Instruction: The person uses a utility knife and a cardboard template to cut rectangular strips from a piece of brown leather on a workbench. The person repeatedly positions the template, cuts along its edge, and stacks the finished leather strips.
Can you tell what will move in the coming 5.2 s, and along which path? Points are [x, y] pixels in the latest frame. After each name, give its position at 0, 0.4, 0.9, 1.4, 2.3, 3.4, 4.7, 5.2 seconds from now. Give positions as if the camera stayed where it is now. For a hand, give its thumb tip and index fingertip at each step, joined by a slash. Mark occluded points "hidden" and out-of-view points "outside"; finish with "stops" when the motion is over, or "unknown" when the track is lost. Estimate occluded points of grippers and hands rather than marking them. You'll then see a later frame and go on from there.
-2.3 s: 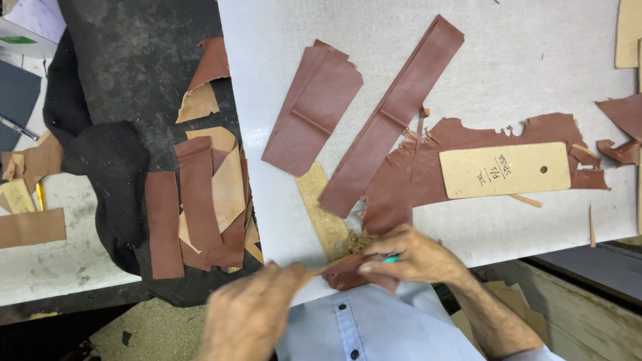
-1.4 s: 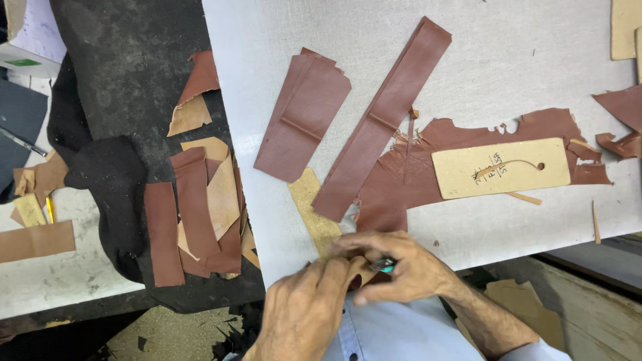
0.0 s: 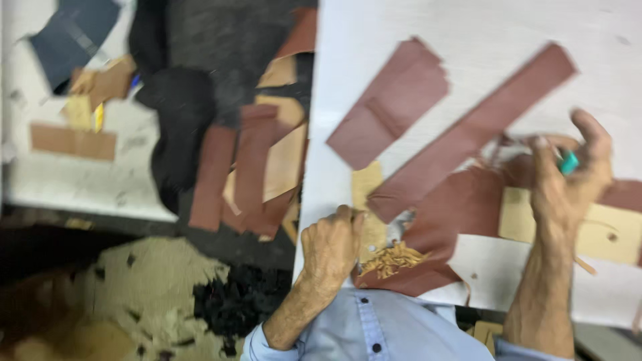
teal-handled utility knife: [567, 161] [471, 206] [429, 217] [384, 234] [454, 210] [405, 180] [461, 84] [469, 80]
brown leather strip with tan back: [285, 165] [285, 165] [259, 151] [319, 236] [406, 175] [352, 208] [395, 120] [390, 105]
brown leather strip with tan back: [255, 160] [255, 160] [234, 150] [269, 163] [335, 187] hidden hidden hidden
left hand: [362, 214]/[346, 220] [271, 183]/[238, 168] [243, 174]/[235, 173] [305, 231]/[296, 247] [335, 222]/[339, 201] [328, 233]/[315, 216] [362, 149]/[352, 131] [346, 163]/[329, 140]
right hand: [537, 143]/[572, 122] [448, 191]/[460, 176] [404, 205]/[411, 185] [363, 223]/[354, 205] [429, 206]/[431, 193] [386, 188]/[391, 171] [434, 89]/[444, 80] [440, 77]/[470, 46]

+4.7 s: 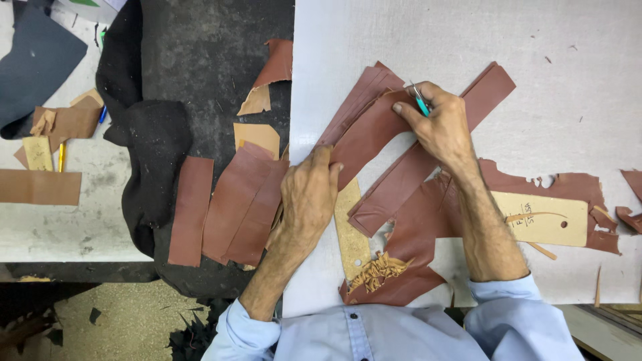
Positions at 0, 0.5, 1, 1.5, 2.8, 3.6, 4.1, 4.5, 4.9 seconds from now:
teal-handled utility knife: [420, 102] [427, 98] [377, 206] [373, 208] [384, 202] [355, 222] [379, 220] [406, 117] [421, 117]
brown leather strip with tan back: [366, 138] [360, 125] [360, 125] [360, 125] hidden hidden hidden hidden hidden
brown leather strip with tan back: [233, 201] [233, 201] [254, 182] [333, 197] [367, 127] [367, 127] [367, 127] hidden hidden
brown leather strip with tan back: hidden hidden hidden [248, 215] [263, 189] [316, 244] [293, 237] [285, 201] [297, 207]
brown leather strip with tan back: hidden hidden hidden hidden hidden hidden [346, 234] [348, 156] [361, 133]
left hand: [339, 168]/[327, 152] [325, 182]/[306, 162] [245, 195]/[226, 187] [339, 246]/[310, 219] [265, 213]/[235, 200] [299, 266]/[297, 248] [286, 253]/[281, 242] [277, 219]/[271, 211] [285, 229]/[282, 199]
right hand: [398, 108]/[405, 99] [401, 97]/[423, 69] [356, 198]/[359, 177] [345, 217]/[346, 212] [364, 195]/[369, 176] [349, 202]/[328, 201] [359, 239]/[354, 227] [382, 127]/[383, 123] [395, 107]/[406, 87]

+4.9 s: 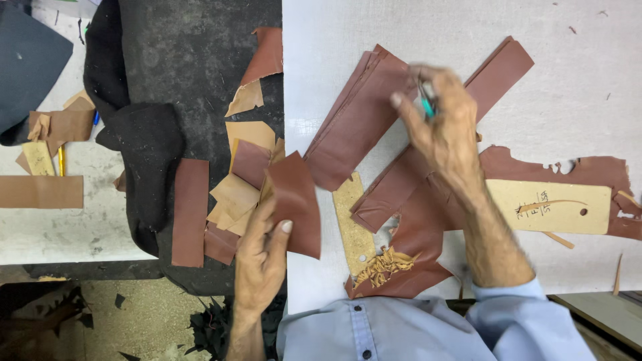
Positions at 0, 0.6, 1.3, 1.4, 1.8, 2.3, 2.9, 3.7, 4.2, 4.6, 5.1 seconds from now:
teal-handled utility knife: [425, 102] [437, 93] [421, 194] [409, 199] [391, 209] [407, 188] [420, 83] [464, 92] [379, 179] [377, 184] [402, 177]
stack of brown leather strips: [358, 115] [358, 115] [358, 115] [358, 115] [358, 115] [358, 115] [360, 117] [397, 118] [318, 127] [319, 133] [324, 138]
brown leather strip with tan back: [296, 204] [365, 122] [363, 119] [363, 119] [363, 119] [363, 119] hidden hidden hidden hidden hidden
narrow brown leather strip: [190, 213] [190, 213] [190, 213] [183, 192] [184, 195] [344, 212] [364, 119] hidden hidden hidden hidden
left hand: [286, 226]/[281, 195] [331, 175]/[316, 156] [228, 205]/[205, 195] [223, 203]/[194, 192] [200, 201]/[185, 205] [343, 236]/[321, 205] [331, 168]/[311, 152] [355, 171]/[352, 136] [338, 176]/[337, 178] [330, 179]/[336, 175] [338, 178]/[337, 182]
right hand: [396, 93]/[408, 70] [402, 90]/[410, 85] [398, 181]/[408, 164] [387, 190]/[395, 171] [368, 203]/[370, 186] [375, 194]/[374, 176] [384, 98]/[419, 59] [401, 103]/[418, 60] [353, 174]/[358, 152] [351, 184]/[358, 162] [382, 166]/[386, 152]

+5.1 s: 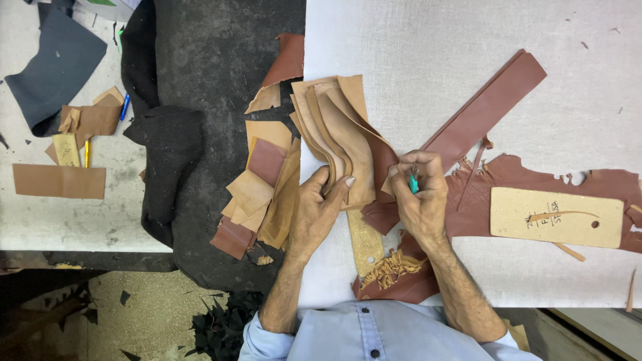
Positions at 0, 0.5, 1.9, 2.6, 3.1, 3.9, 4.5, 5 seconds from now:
teal-handled utility knife: [413, 182] [402, 187] [399, 191] [405, 193] [401, 192] [409, 192] [401, 204] [432, 190]
stack of brown leather strips: [339, 140] [340, 141] [342, 138] [343, 136] [343, 136] [343, 135] [342, 136] [374, 162]
left hand: [351, 179]/[349, 184] [354, 177]/[358, 180] [349, 179]/[351, 191] [348, 181]/[354, 190] [350, 180]/[350, 193] [364, 181]/[359, 184] [355, 165]/[347, 188] [387, 208]/[374, 173]
right hand: [394, 170]/[399, 157] [382, 179]/[384, 162] [378, 183]/[384, 167] [377, 187]/[381, 174] [375, 187]/[382, 175] [381, 188]/[384, 177] [384, 190]/[391, 166] [415, 195]/[410, 173]

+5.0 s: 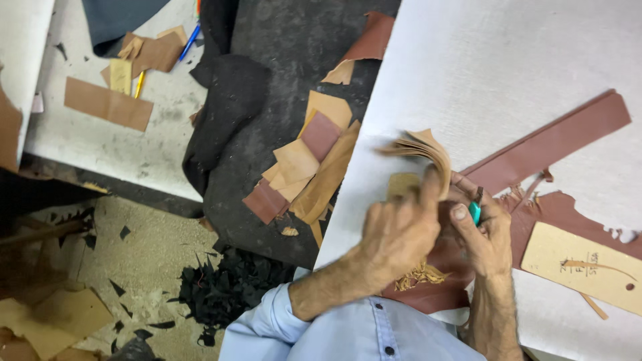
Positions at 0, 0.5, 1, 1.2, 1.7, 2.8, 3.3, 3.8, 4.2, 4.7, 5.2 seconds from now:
teal-handled utility knife: [475, 209] [475, 215] [476, 222] [472, 226] [453, 216] [485, 230] [513, 249] [563, 273] outside outside outside
stack of brown leather strips: [426, 165] [441, 189] [435, 211] [438, 208] [419, 189] [443, 227] [473, 235] [521, 252] outside outside outside
wide creased leather strip: [327, 175] [327, 175] [344, 143] [320, 139] [417, 173] [397, 102] [417, 107] [418, 111] [406, 119] [396, 124] [389, 125]
left hand: [427, 214]/[424, 177] [431, 277]/[422, 217] [333, 161]/[324, 156] [319, 158]/[310, 155] [444, 242]/[436, 200] outside [399, 199]/[410, 179] [392, 156]/[376, 145] [379, 166]/[368, 144] [370, 170]/[366, 146] [364, 168]/[362, 147]
right hand: [457, 209]/[455, 186] [444, 210]/[441, 209] [441, 214]/[444, 205] [439, 212]/[444, 202] [439, 215]/[438, 223] [461, 226]/[453, 211] [485, 239]/[481, 221] [532, 261]/[538, 238] outside outside outside

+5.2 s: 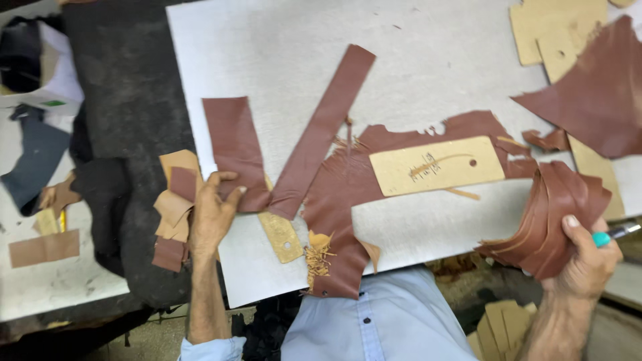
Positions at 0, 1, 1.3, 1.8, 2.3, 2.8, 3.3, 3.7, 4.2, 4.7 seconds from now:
teal-handled utility knife: [605, 238] [411, 208] [379, 218] [370, 228] [365, 274] [407, 267] [497, 211] [545, 148] [553, 180] [495, 201]
stack of brown leather strips: [557, 219] [386, 206] [354, 221] [231, 198] [149, 120] [165, 145] stops
wide creased leather strip: [236, 152] [248, 163] stops
small curled leather scrap: [547, 139] [547, 139] [547, 139] [547, 139] [547, 139] [547, 139] [547, 139] [573, 122] [553, 146] [553, 146]
left hand: [243, 192]/[234, 178] [391, 232]/[373, 207] [365, 242]/[345, 227] [235, 192]/[233, 171] [157, 116]/[147, 108] [239, 175]/[217, 154] [377, 201]/[367, 183] [365, 200]/[356, 186] [371, 200]/[364, 187] [372, 204]/[362, 194]
right hand: [567, 223]/[571, 193] [385, 209]/[383, 187] [355, 219]/[354, 193] [349, 228]/[345, 214] [348, 268]/[338, 271] [389, 268]/[381, 265] [482, 208]/[486, 192] [533, 147]/[549, 126] [541, 172]/[557, 149] [488, 198]/[489, 181]

